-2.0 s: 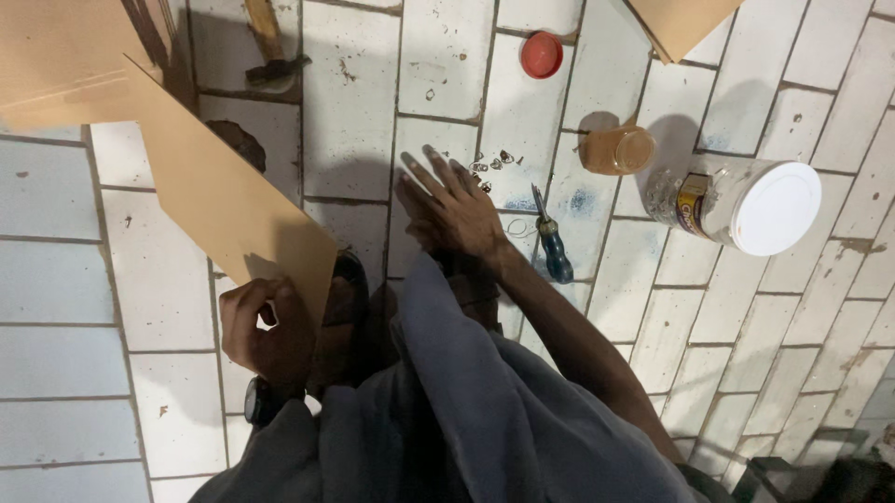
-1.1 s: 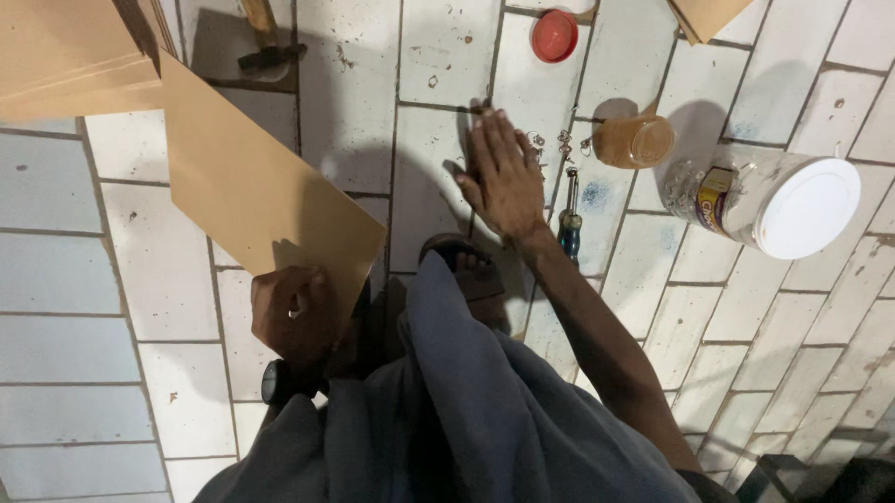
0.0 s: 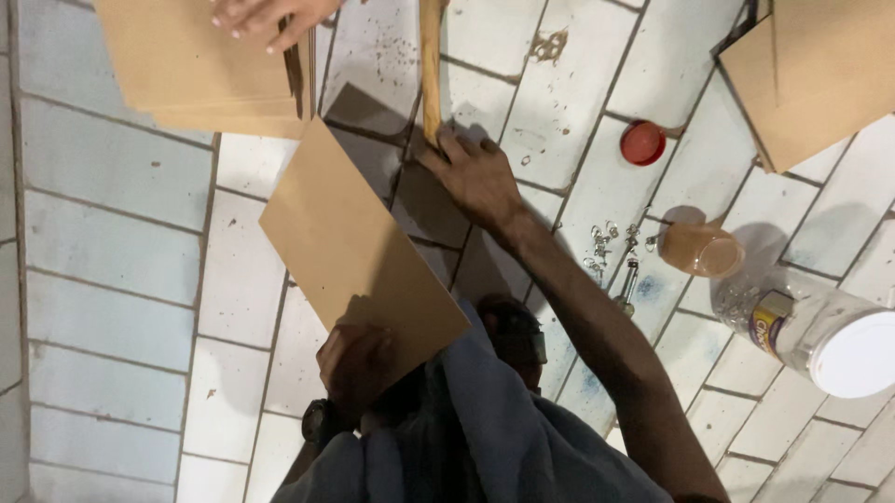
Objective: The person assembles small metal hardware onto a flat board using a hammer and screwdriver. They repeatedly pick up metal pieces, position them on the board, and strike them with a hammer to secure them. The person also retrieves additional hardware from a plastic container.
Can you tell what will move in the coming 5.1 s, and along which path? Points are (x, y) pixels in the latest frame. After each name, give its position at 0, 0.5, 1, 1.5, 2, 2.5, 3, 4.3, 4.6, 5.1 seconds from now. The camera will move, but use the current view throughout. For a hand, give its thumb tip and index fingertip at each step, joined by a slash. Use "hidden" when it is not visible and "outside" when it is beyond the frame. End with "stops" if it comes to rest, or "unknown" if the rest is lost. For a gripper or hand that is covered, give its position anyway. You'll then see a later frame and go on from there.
tan flat board: (357, 249) (429, 244) (418, 193) (489, 181) (493, 182) (492, 177) stops
wooden-handled hammer: (431, 91) (825, 388) (766, 436) (719, 400) stops
blue-handled screwdriver: (626, 293) (626, 293) (626, 293) (626, 293) (629, 328) (517, 265) (581, 273) (507, 263) (505, 268) (524, 253)
left hand: (387, 335)/(381, 333) (451, 328)/(453, 318) (479, 244)/(481, 236) (512, 229)/(519, 224) (502, 218)/(501, 212) (514, 217)/(508, 208) stops
right hand: (447, 162)/(423, 146) (856, 487)/(871, 480) (732, 432)/(749, 436) (643, 379)/(673, 376) (603, 331)/(630, 306) (520, 279)/(519, 249) (584, 278)/(605, 254) (516, 263)/(514, 240) (519, 259)/(506, 241) (525, 276)/(513, 237)

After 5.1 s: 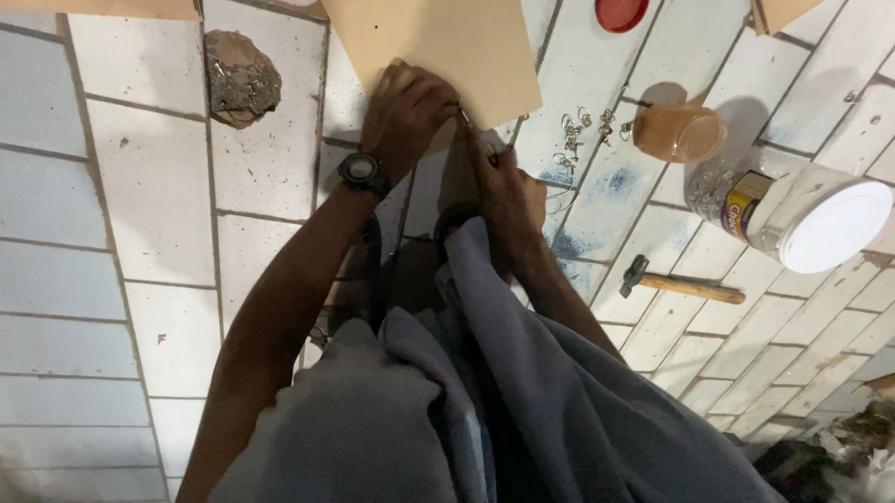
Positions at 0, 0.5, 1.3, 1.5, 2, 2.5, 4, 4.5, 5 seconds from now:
tan flat board: (436, 49) (432, 51) (440, 55) (443, 58) (442, 55) (437, 53) (428, 28) (415, 8) (413, 39)
wooden-handled hammer: (675, 285) (675, 285) (551, 254) (506, 277) (543, 217) (510, 148) (551, 184) (515, 154) (538, 251)
blue-handled screwdriver: (487, 148) (521, 186) (521, 186) (521, 186) (521, 186) hidden hidden hidden hidden
left hand: (468, 100)/(461, 91) (464, 101)/(458, 96) (459, 142)/(423, 34) (460, 149)/(422, 37) (457, 149)/(421, 33) (458, 138)/(422, 29) (453, 156)/(419, 38) (467, 148)/(421, 22) (416, 127)/(416, 98)
right hand: (489, 175)/(474, 130) (604, 259)/(598, 224) (558, 287)/(555, 258) (525, 318)/(519, 286) (546, 284)/(547, 268) (519, 221)/(529, 201) (512, 221)/(529, 214) (523, 226)/(532, 217) (549, 299)/(568, 281)

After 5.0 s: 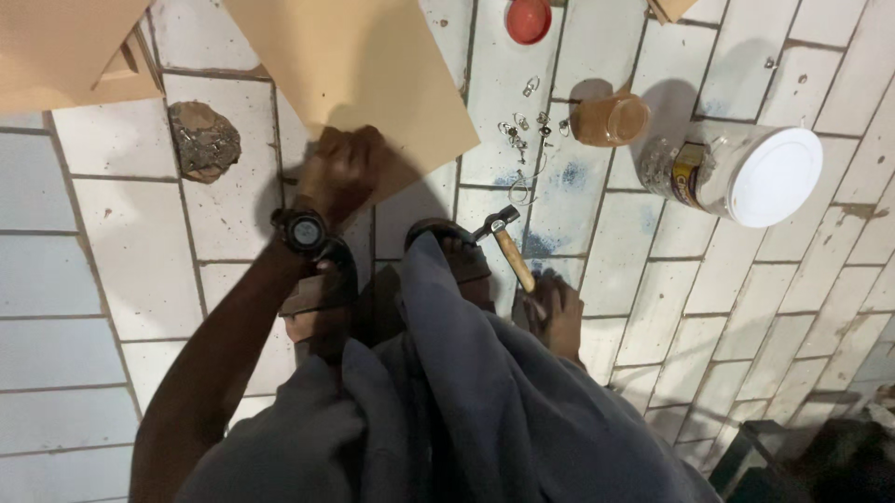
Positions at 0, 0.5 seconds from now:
tan flat board: (352, 77) (323, 134)
left hand: (371, 154)/(365, 127) (345, 177)/(274, 164)
right hand: (531, 298)/(547, 276) (436, 170)/(462, 126)

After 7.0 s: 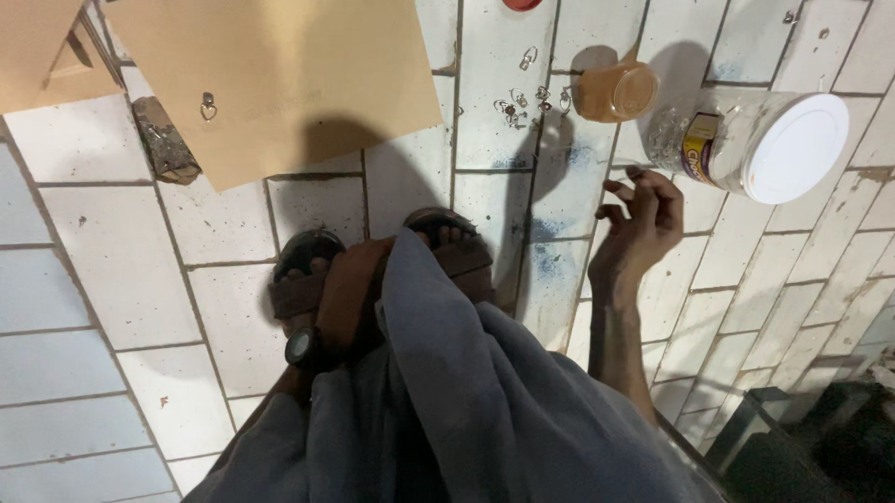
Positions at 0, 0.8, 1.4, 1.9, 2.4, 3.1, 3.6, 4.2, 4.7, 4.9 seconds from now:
tan flat board: (273, 63) (273, 63) (273, 63) (273, 63) (273, 63) (273, 63) (273, 63) (303, 69) (293, 88) (291, 94)
small metal ring hanger: hidden hidden hidden hidden hidden (386, 184) (393, 183) (406, 127) (414, 127) (400, 143)
right hand: (642, 181)/(640, 176) (423, 260)/(421, 249) (536, 107)/(532, 88) (477, 151)/(472, 148) (412, 226)/(396, 211) (400, 186)/(402, 179) (397, 185)/(404, 168) (409, 121)/(419, 79) (424, 128)/(427, 110) (409, 135)/(401, 131)

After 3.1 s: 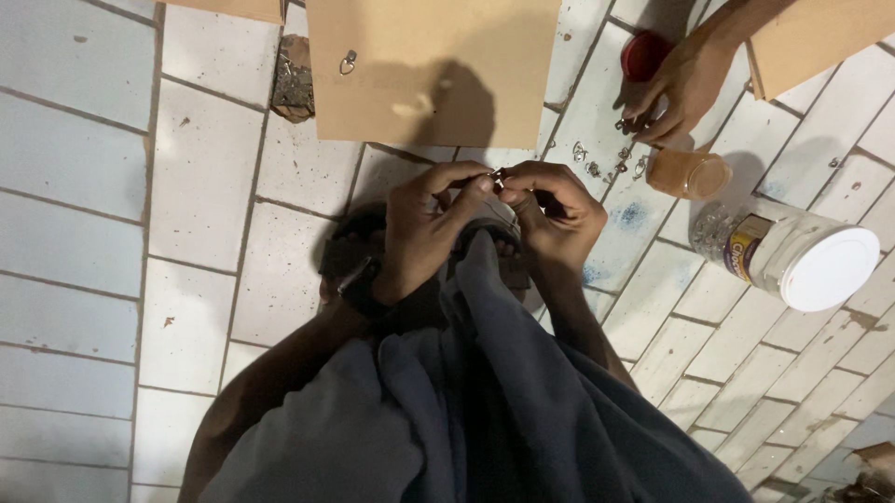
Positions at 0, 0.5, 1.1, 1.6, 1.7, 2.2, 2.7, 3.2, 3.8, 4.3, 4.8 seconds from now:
tan flat board: (431, 59) (431, 59) (430, 63) (439, 74) (443, 78) (451, 85) (448, 78) (452, 73) (511, 57) (463, 131) (449, 71)
small metal ring hanger: (498, 182) (501, 183) (501, 143) (507, 146) (491, 155) (477, 141) (473, 130) hidden hidden hidden hidden
left hand: (486, 183)/(486, 168) (492, 198)/(493, 181) (354, 116)/(310, 88) (359, 110)/(345, 110) (374, 117)/(367, 102) (389, 130)/(365, 145) (393, 136)/(370, 145) (407, 144)/(384, 139) (523, 196)/(505, 155) (463, 178)/(465, 164) (457, 132)/(453, 119)
right hand: (506, 188)/(513, 182) (500, 187)/(512, 174) (505, 139)/(529, 107) (515, 150)/(525, 135) (501, 151)/(498, 145) (490, 134)/(479, 127) (480, 118)/(496, 95) (484, 119)/(482, 118) (513, 149)/(524, 127) (483, 185)/(469, 216) (476, 166)/(463, 179)

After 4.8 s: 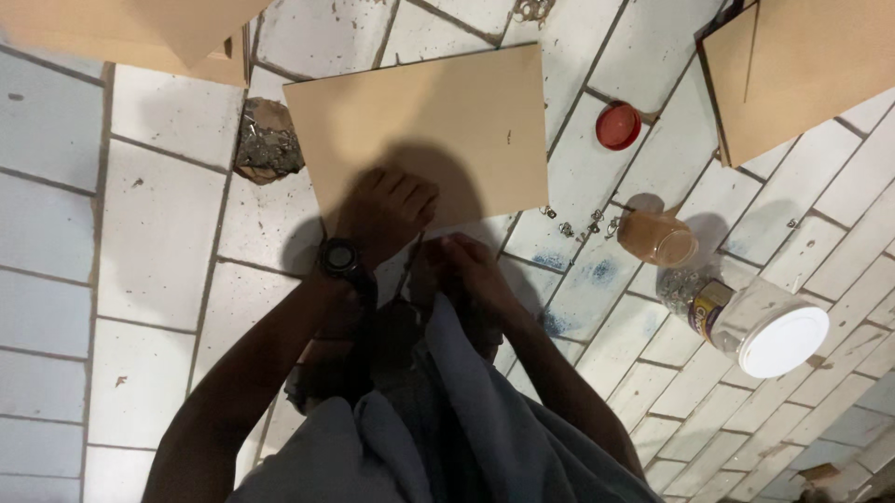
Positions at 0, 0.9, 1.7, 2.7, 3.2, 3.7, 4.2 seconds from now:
blue-handled screwdriver: outside (556, 25) (450, 342) (450, 246) (448, 248) (442, 237) (451, 236)
right hand: (448, 236)/(436, 246) (623, 28)/(615, 38) (449, 317)/(439, 312) (446, 260)/(453, 228) (443, 260)/(453, 228) (446, 247)/(446, 219) (450, 241)/(448, 214)

